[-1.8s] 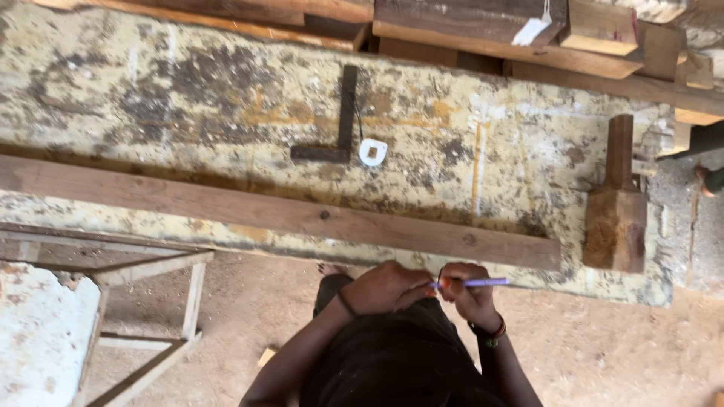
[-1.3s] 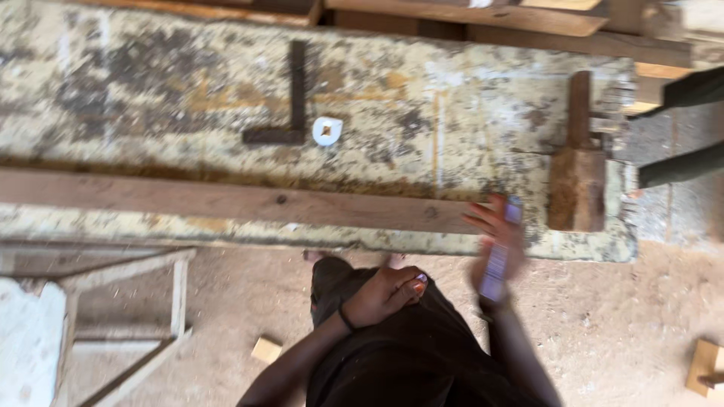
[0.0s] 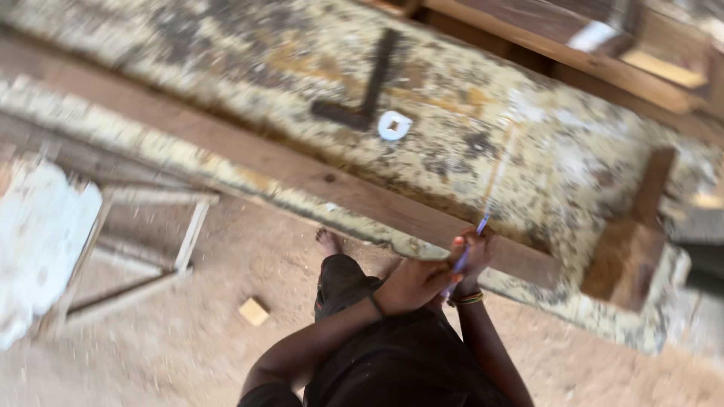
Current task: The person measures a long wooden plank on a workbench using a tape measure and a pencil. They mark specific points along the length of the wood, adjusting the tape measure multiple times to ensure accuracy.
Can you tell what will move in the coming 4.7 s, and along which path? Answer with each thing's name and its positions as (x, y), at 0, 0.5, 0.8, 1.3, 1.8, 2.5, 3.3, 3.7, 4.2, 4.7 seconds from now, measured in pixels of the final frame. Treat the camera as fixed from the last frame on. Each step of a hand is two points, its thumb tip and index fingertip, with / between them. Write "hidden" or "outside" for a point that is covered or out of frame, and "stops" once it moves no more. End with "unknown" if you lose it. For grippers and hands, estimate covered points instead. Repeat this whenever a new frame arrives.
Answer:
long wooden plank: (249, 149) (249, 149) (249, 149) (249, 149) (249, 149) (249, 149) (249, 149) (249, 149) (303, 156) (310, 135)
purple pencil: (465, 256) (378, 195) (314, 156) (254, 158) (238, 152) (242, 156) (482, 201) (425, 200) (414, 208) (366, 184)
left hand: (451, 272)/(447, 283) (259, 256)/(265, 255) (250, 302)/(257, 311) (231, 288)/(238, 294) (234, 289)/(240, 297) (251, 287)/(254, 292) (274, 251)/(273, 256) (250, 213)/(227, 184) (263, 164)/(264, 134) (259, 109)/(250, 122)
right hand: (453, 237)/(461, 235) (356, 174)/(352, 166) (283, 148)/(281, 154) (230, 160)/(227, 155) (215, 155)/(215, 151) (219, 159)/(220, 155) (450, 193)/(450, 194) (401, 190)/(413, 168) (393, 219)/(398, 176) (348, 166)/(360, 134)

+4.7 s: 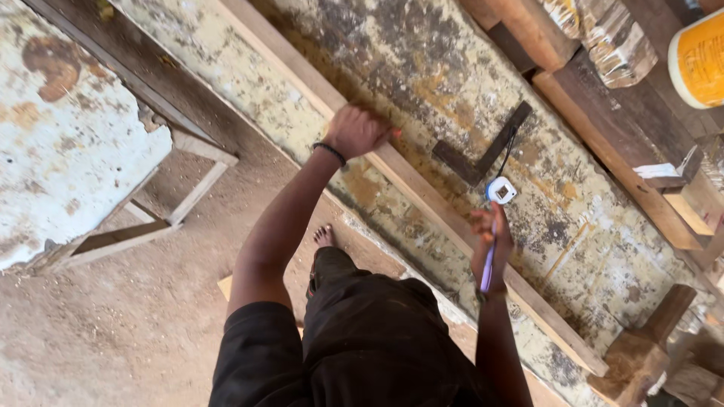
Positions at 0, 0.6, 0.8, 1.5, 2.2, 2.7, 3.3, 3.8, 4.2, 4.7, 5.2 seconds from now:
long wooden plank: (379, 153) (337, 127) (333, 124) (333, 135) (338, 143) (352, 150) (385, 163) (408, 171) (415, 183) (446, 196) (437, 196)
purple pencil: (491, 251) (427, 173) (406, 167) (401, 175) (399, 180) (455, 227) (580, 326) (594, 376) (576, 366) (565, 378) (548, 370)
left hand: (393, 132)/(371, 135) (335, 140)/(322, 112) (335, 140)/(321, 111) (331, 147)/(318, 119) (332, 153)/(319, 124) (341, 147)/(328, 117) (356, 143)/(340, 111) (418, 208)/(449, 155) (434, 242)/(450, 207) (433, 236)/(462, 223) (402, 246)/(426, 207)
right hand: (488, 233)/(492, 202) (394, 156)/(390, 154) (376, 157)/(373, 150) (369, 160)/(372, 157) (368, 163)/(370, 159) (422, 209)/(424, 207) (553, 294)/(551, 292) (616, 353)/(613, 344) (581, 345)/(586, 340) (552, 360)/(574, 351) (525, 358)/(566, 349)

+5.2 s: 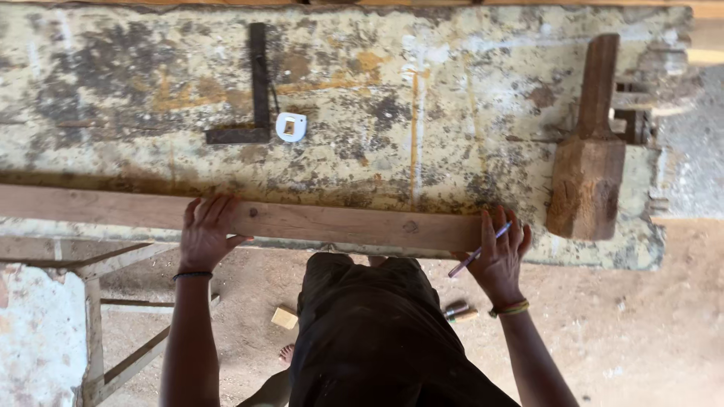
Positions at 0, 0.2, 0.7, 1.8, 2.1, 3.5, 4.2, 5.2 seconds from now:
purple pencil: (480, 250) (473, 254) (480, 280) (651, 312) (601, 291) (497, 284) (548, 252) (540, 255)
white tape measure: (291, 127) (291, 127) (291, 127) (291, 127) (291, 127) (459, 271) (429, 214) (410, 219)
left hand: (249, 241)/(235, 197) (242, 242)/(225, 200) (280, 248)/(258, 206) (538, 286)/(532, 235) (476, 251)/(479, 218) (469, 306)/(492, 242) (450, 229)/(452, 211) (435, 221)/(428, 218)
right hand: (449, 253)/(488, 214) (439, 252)/(476, 213) (472, 266)/(495, 248) (656, 282)/(666, 282) (600, 259)/(611, 254) (473, 265)/(482, 256) (534, 235)/(542, 241) (529, 229)/(533, 218)

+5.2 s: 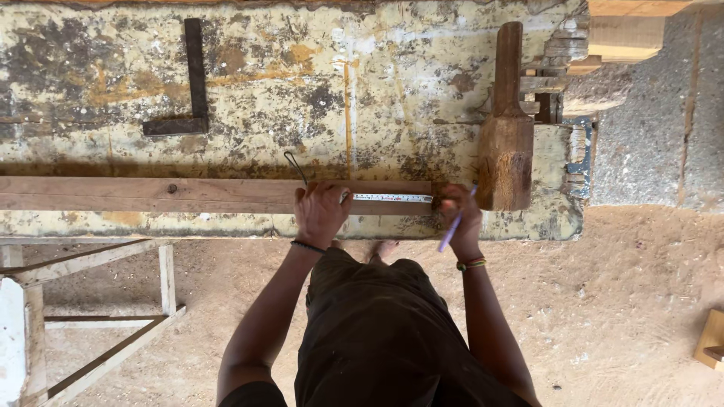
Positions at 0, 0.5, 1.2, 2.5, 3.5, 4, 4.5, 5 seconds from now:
purple pencil: (456, 220) (476, 223) (444, 222) (440, 216) stops
right hand: (443, 197)/(448, 186) (472, 204)/(450, 189) (414, 204)/(415, 195) (411, 204)/(409, 198) stops

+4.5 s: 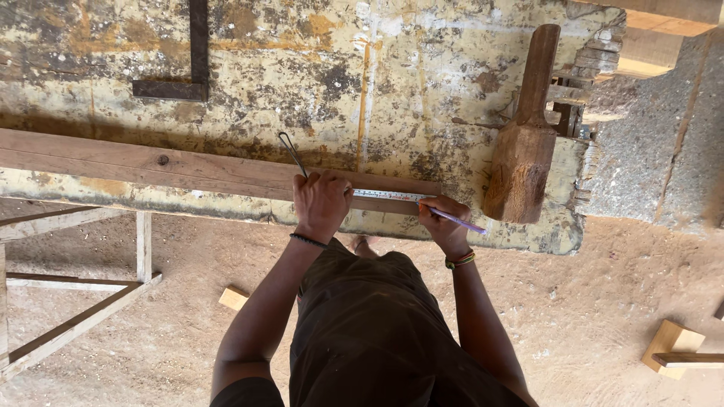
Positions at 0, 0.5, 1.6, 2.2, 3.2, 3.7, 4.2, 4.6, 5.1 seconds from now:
purple pencil: (451, 217) (452, 215) (525, 246) hidden (485, 231) (459, 202) (458, 219) (462, 226) (477, 218)
left hand: (350, 190)/(344, 191) (349, 190)/(343, 191) (352, 185)/(348, 185) (355, 182)/(351, 182) (358, 187)/(353, 186) (354, 187)/(352, 188) (354, 190)/(349, 190) (365, 192)/(358, 187) (367, 183)/(361, 187)
right hand: (422, 204)/(422, 200) (421, 203)/(422, 199) (503, 214)/(485, 205) outside (472, 202)/(482, 194) (444, 182)/(457, 180) (437, 203)/(454, 197) (441, 203)/(455, 203) (456, 199)/(463, 193)

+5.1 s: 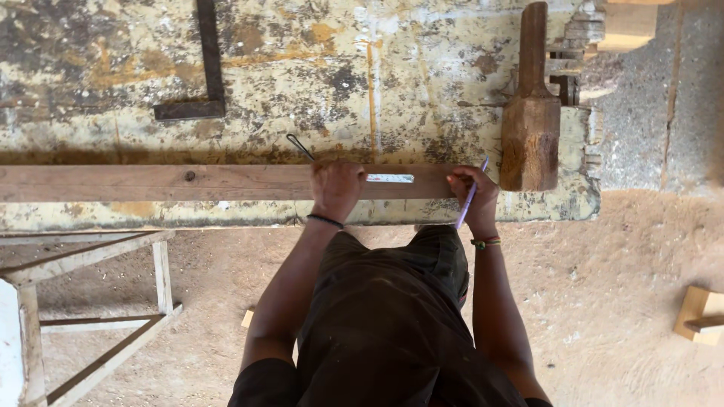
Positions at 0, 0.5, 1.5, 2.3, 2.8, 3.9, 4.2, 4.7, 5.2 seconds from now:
purple pencil: (472, 193) (455, 188) (458, 189) (454, 192) (453, 191) (449, 190) (453, 189) (442, 187) (445, 189)
white tape measure: (348, 177) (363, 178) (371, 174) stops
left hand: (365, 173)/(360, 178) (369, 169)/(364, 182) (377, 165)/(369, 181) stops
right hand: (450, 177)/(455, 172) (435, 176)/(436, 166) (441, 175)/(441, 163) (436, 180)/(438, 165) (434, 181)/(438, 162) (430, 181)/(436, 164) (435, 179)/(437, 162) (425, 177)/(427, 161) (429, 177)/(434, 176)

